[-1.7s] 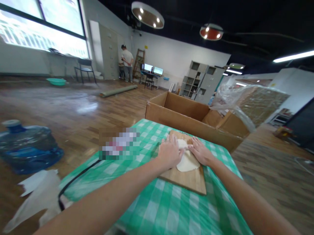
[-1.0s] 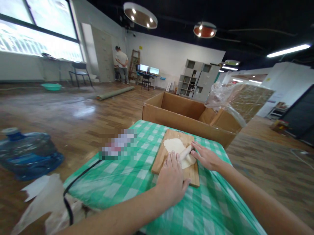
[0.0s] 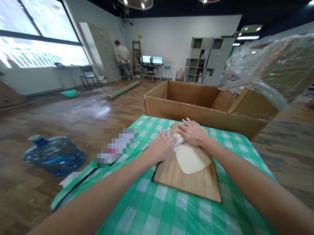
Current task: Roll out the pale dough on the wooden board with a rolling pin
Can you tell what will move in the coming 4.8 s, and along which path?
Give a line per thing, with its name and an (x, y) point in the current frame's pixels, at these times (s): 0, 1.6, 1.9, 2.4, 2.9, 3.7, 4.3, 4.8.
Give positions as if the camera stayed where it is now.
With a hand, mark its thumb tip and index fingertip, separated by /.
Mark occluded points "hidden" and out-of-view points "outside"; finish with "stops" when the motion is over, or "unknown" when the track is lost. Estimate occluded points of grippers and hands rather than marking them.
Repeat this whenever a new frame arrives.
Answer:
wooden rolling pin: (178, 142) (183, 135) (186, 140) (192, 156) (190, 160) (182, 138) (187, 164) (190, 157)
left hand: (175, 140)/(174, 136) (184, 131)/(176, 125) (191, 143)/(178, 129) (203, 182)/(186, 153) (190, 171)/(175, 150) (180, 133)/(172, 131) (190, 184)/(178, 158) (182, 146)/(179, 135)
right hand: (178, 131)/(178, 126) (187, 126)/(183, 122) (194, 136)/(191, 129) (210, 169)/(206, 148) (215, 173)/(208, 153) (189, 132)/(187, 130) (211, 182)/(204, 159) (207, 173)/(202, 160)

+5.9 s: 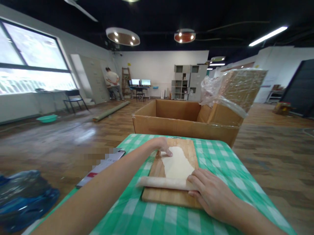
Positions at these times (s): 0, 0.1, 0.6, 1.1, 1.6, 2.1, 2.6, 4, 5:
wooden rolling pin: (169, 183) (169, 184) (172, 177) (174, 161) (176, 153) (176, 166) (177, 166) (176, 154) (176, 167)
left hand: (171, 157)/(166, 152) (169, 156)/(167, 152) (172, 136)/(172, 140) (170, 148)/(168, 147) (174, 145)/(173, 141) (171, 163)/(168, 154) (173, 163)/(168, 153) (174, 145)/(168, 137) (178, 182)/(167, 158)
right hand: (193, 190)/(190, 191) (193, 190)/(190, 191) (192, 182)/(189, 182) (182, 157)/(183, 149) (183, 146)/(183, 143) (182, 167)/(187, 153) (182, 166)/(185, 152) (179, 145)/(182, 138) (182, 181)/(184, 158)

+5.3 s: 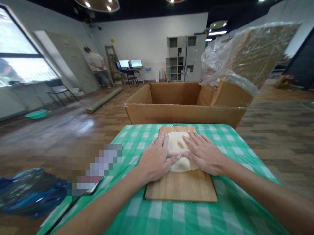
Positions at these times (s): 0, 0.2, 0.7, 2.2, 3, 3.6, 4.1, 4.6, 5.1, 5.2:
wooden rolling pin: (177, 154) (178, 146) (177, 145) (187, 192) (177, 151) (176, 143) (179, 167) (182, 183) (179, 146) (179, 142)
left hand: (179, 157)/(169, 139) (176, 142)/(168, 130) (175, 138)/(171, 130) (177, 218)/(173, 179) (171, 144)/(171, 137) (173, 134)/(172, 129) (173, 176)/(169, 154) (171, 224)/(168, 179) (173, 139)/(169, 132) (174, 134)/(169, 129)
right hand: (184, 154)/(183, 137) (182, 141)/(181, 128) (180, 139)/(182, 128) (202, 230)/(198, 178) (185, 149)/(187, 134) (182, 139)/(185, 127) (186, 194)/(188, 156) unknown

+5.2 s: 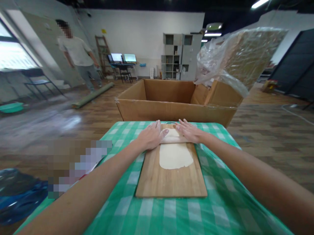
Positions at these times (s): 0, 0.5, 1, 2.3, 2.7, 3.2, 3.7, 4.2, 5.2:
wooden rolling pin: (172, 140) (171, 147) (170, 172) (227, 159) (215, 170) (210, 175) stops
pale dough sheet: (175, 151) (175, 151) (175, 151) (173, 152) (174, 154) (177, 140) (171, 137) (172, 166) (169, 161)
left hand: (167, 131)/(163, 126) (169, 145)/(163, 131) (164, 200)/(159, 160) (173, 139)/(163, 133) (173, 140)/(167, 134) (178, 125)/(171, 124) (165, 146)/(165, 140) (169, 153)/(170, 141) (171, 154)/(171, 139)
right hand: (175, 132)/(171, 126) (178, 144)/(180, 130) (178, 207)/(186, 161) (236, 170)/(237, 177) (217, 167)/(224, 180) (185, 140)/(183, 130) (181, 138)/(172, 138) (172, 154)/(166, 142) (167, 150)/(168, 138)

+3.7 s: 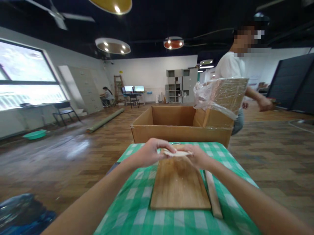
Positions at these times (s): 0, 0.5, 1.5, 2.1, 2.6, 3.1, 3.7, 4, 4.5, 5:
wooden rolling pin: (210, 187) (210, 187) (210, 187) (210, 187) (210, 187) (208, 183) (169, 170) (172, 168) (175, 155) (175, 153)
pale dough sheet: (177, 153) (179, 180) (177, 175) stops
left hand: (173, 157)/(173, 155) (177, 168)/(177, 158) (178, 169)/(178, 157) (149, 164)/(144, 163) (174, 168)/(172, 165) (178, 176)/(174, 161) (164, 157)/(165, 150) (170, 166)/(170, 159) (172, 150)/(171, 148) (171, 147)/(171, 145)
right hand: (185, 155)/(178, 155) (179, 169)/(173, 159) (175, 166)/(175, 156) (175, 165)/(177, 156) (178, 161)/(177, 154) (206, 169)/(208, 163) (184, 169)/(182, 168) (181, 167)/(179, 160) (180, 147)/(180, 144) (182, 150)/(180, 146)

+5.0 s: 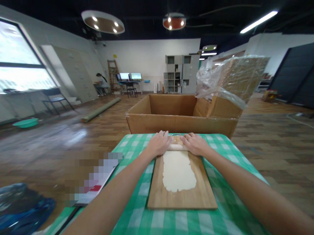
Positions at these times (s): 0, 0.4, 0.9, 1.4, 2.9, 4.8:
wooden rolling pin: (177, 147) (176, 161) (175, 146) (173, 144) (173, 142) (175, 141)
left hand: (171, 139)/(170, 136) (164, 157)/(166, 151) (167, 139)/(167, 136) (167, 136)/(166, 134) (168, 137)/(168, 133) (170, 136)/(171, 133)
right hand: (184, 142)/(180, 138) (180, 169)/(184, 153) (180, 138)/(186, 132) unknown

